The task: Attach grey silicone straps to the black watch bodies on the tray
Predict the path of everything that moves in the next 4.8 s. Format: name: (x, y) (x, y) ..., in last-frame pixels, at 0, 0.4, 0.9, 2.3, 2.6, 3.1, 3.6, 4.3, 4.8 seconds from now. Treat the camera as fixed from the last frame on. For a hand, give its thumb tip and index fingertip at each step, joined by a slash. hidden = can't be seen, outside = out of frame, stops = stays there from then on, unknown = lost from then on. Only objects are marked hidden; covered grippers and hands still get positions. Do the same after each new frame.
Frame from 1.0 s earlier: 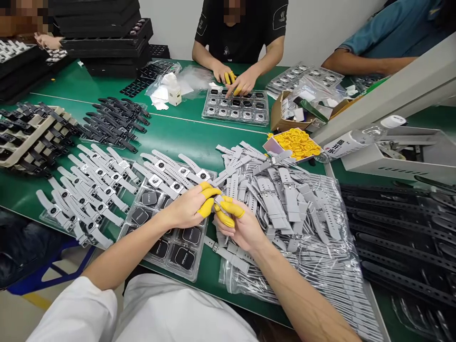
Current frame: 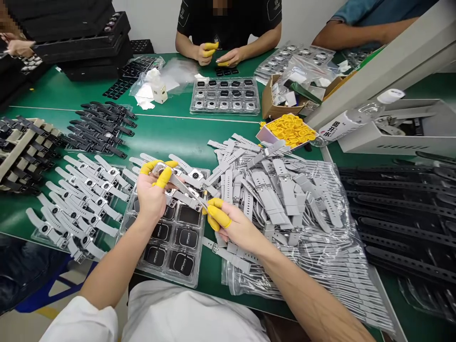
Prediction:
black smartwatch body: (159, 171) (159, 172) (204, 201) (204, 199) (191, 196) (188, 214) stops
black smartwatch body: hidden hidden hidden hidden hidden hidden hidden (174, 188) (214, 200)
grey silicone strap: (182, 188) (183, 193) hidden hidden (173, 192) (170, 204) (172, 204) hidden hidden
grey silicone buckle strap: (205, 206) (208, 216) (207, 211) (212, 209) (209, 209) (204, 227) (208, 232) (208, 232) hidden
grey silicone strap: hidden hidden hidden hidden hidden hidden hidden (261, 215) (217, 211)
left hand: (170, 167)/(159, 164) (167, 167)/(155, 165) (199, 208)/(220, 195) (203, 208)/(218, 196) (173, 199)/(184, 184) (169, 203)/(177, 204) (154, 209)/(166, 213) (177, 197)/(182, 192) (204, 206)/(227, 193)
right hand: (204, 207)/(204, 217) (203, 210)/(204, 226) (205, 210)/(207, 217) (209, 206)/(212, 212) (203, 213)/(205, 222) (216, 232)/(214, 234) (270, 208)/(279, 210) (270, 202)/(266, 196) (218, 210)/(217, 216)

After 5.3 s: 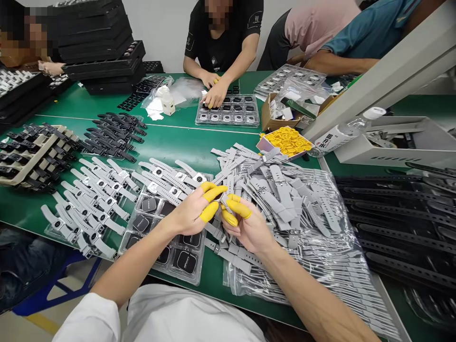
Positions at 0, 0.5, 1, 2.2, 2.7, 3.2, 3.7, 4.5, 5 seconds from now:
black smartwatch body: (217, 196) (211, 195) (182, 172) (215, 201) (190, 195) (170, 210) (171, 210) hidden hidden
black smartwatch body: hidden hidden hidden hidden hidden hidden hidden (193, 190) (204, 198)
grey silicone strap: (227, 205) (229, 215) (199, 202) hidden (173, 193) (155, 203) hidden hidden hidden
grey silicone buckle strap: hidden hidden (224, 225) (221, 205) (206, 204) (188, 217) (192, 221) hidden hidden
grey silicone strap: hidden hidden hidden hidden hidden hidden hidden (213, 196) (207, 206)
left hand: (215, 204)/(230, 190) (216, 204)/(222, 191) (191, 174)/(191, 168) (215, 207)/(227, 198) (171, 196)/(180, 195) (158, 200)/(157, 201) (146, 208)/(144, 207) (198, 195)/(199, 190) (195, 206)/(215, 193)
right hand: (226, 201)/(229, 210) (225, 200)/(222, 208) (218, 201)/(220, 208) (218, 205)/(225, 214) (211, 214)/(210, 219) (197, 220)/(196, 216) (216, 184)/(214, 182) (207, 200)/(208, 204) (205, 207)/(204, 211)

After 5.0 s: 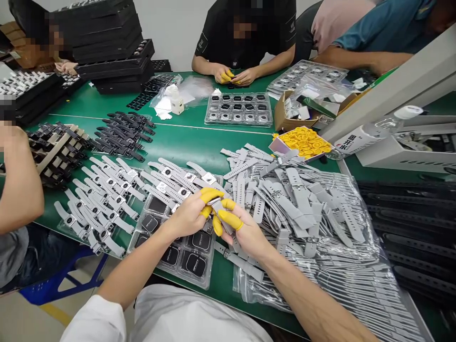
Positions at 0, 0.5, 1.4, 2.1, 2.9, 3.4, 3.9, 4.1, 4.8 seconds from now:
black smartwatch body: (214, 200) (216, 204) (207, 201) (216, 203) (216, 205) (216, 207) (206, 201) (194, 214) hidden
grey silicone strap: (219, 209) (222, 211) (229, 225) hidden hidden hidden (192, 203) (176, 203) hidden
grey silicone buckle strap: hidden hidden hidden (219, 213) (221, 210) (222, 213) (224, 211) (215, 226) hidden
left hand: (205, 208)/(227, 196) (212, 209)/(224, 198) (215, 208)/(214, 198) (212, 210)/(228, 198) (212, 211)/(228, 195) (213, 216)/(227, 201) (190, 206)/(209, 192) (160, 199)/(173, 200) (145, 196)/(144, 198)
right hand: (217, 210)/(215, 214) (219, 208)/(224, 216) (220, 207)/(216, 214) (217, 212)/(220, 220) (220, 209)/(226, 217) (218, 212)/(224, 216) (216, 218)/(225, 225) (226, 225)/(239, 234) (317, 190)/(320, 191)

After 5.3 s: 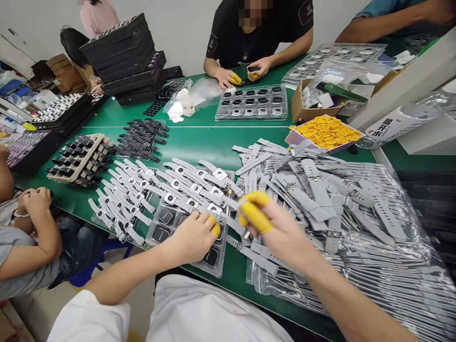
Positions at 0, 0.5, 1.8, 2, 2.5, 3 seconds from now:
black smartwatch body: (218, 217) (225, 201) (212, 194) (172, 177) (227, 203) (230, 203)
grey silicone strap: (234, 205) (230, 212) (229, 205) (197, 192) hidden hidden
left hand: (212, 238)/(211, 237) (219, 209)/(231, 195) (215, 193)/(214, 189) (186, 173)/(184, 172) (220, 209)/(238, 194) (226, 210)/(239, 195)
right hand: (243, 206)/(244, 211) (229, 212)/(228, 218) (226, 207)/(226, 220) (221, 214)/(229, 218) (227, 208)/(232, 217) (230, 206)/(237, 213)

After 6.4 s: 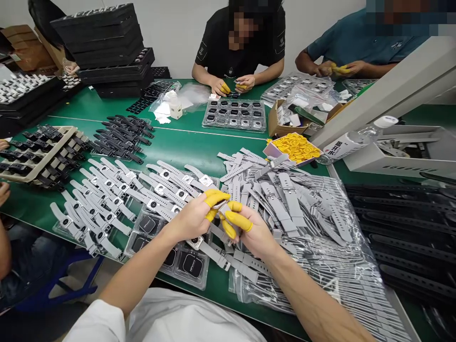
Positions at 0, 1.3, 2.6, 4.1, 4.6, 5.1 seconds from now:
black smartwatch body: (219, 203) (169, 174) (223, 206) (170, 233) stops
grey silicone strap: (224, 212) (195, 194) hidden hidden (153, 219) (153, 219)
grey silicone buckle strap: hidden (221, 223) (234, 217) (189, 252) stops
left hand: (213, 210)/(232, 198) (184, 171)/(178, 171) (221, 215)/(240, 193) (164, 222)/(161, 225) (146, 235)/(146, 226) (144, 227)/(142, 228)

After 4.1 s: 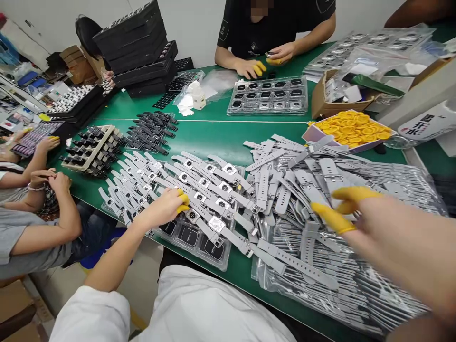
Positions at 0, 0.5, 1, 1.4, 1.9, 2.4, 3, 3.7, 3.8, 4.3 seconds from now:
black smartwatch body: hidden hidden hidden (235, 191) (239, 193) (237, 196) (193, 171) (237, 195) (237, 195) (242, 197)
grey silicone strap: hidden hidden hidden (243, 204) (245, 199) (243, 202) (217, 186) hidden hidden hidden
left hand: (186, 206)/(184, 209) (171, 217)/(171, 210) (169, 210)/(167, 211) (227, 201)/(241, 188) (234, 199)/(253, 185) (236, 202)/(250, 192) (203, 166)/(197, 167) (231, 200)/(253, 187) (231, 198)/(252, 185) (238, 205)/(254, 189)

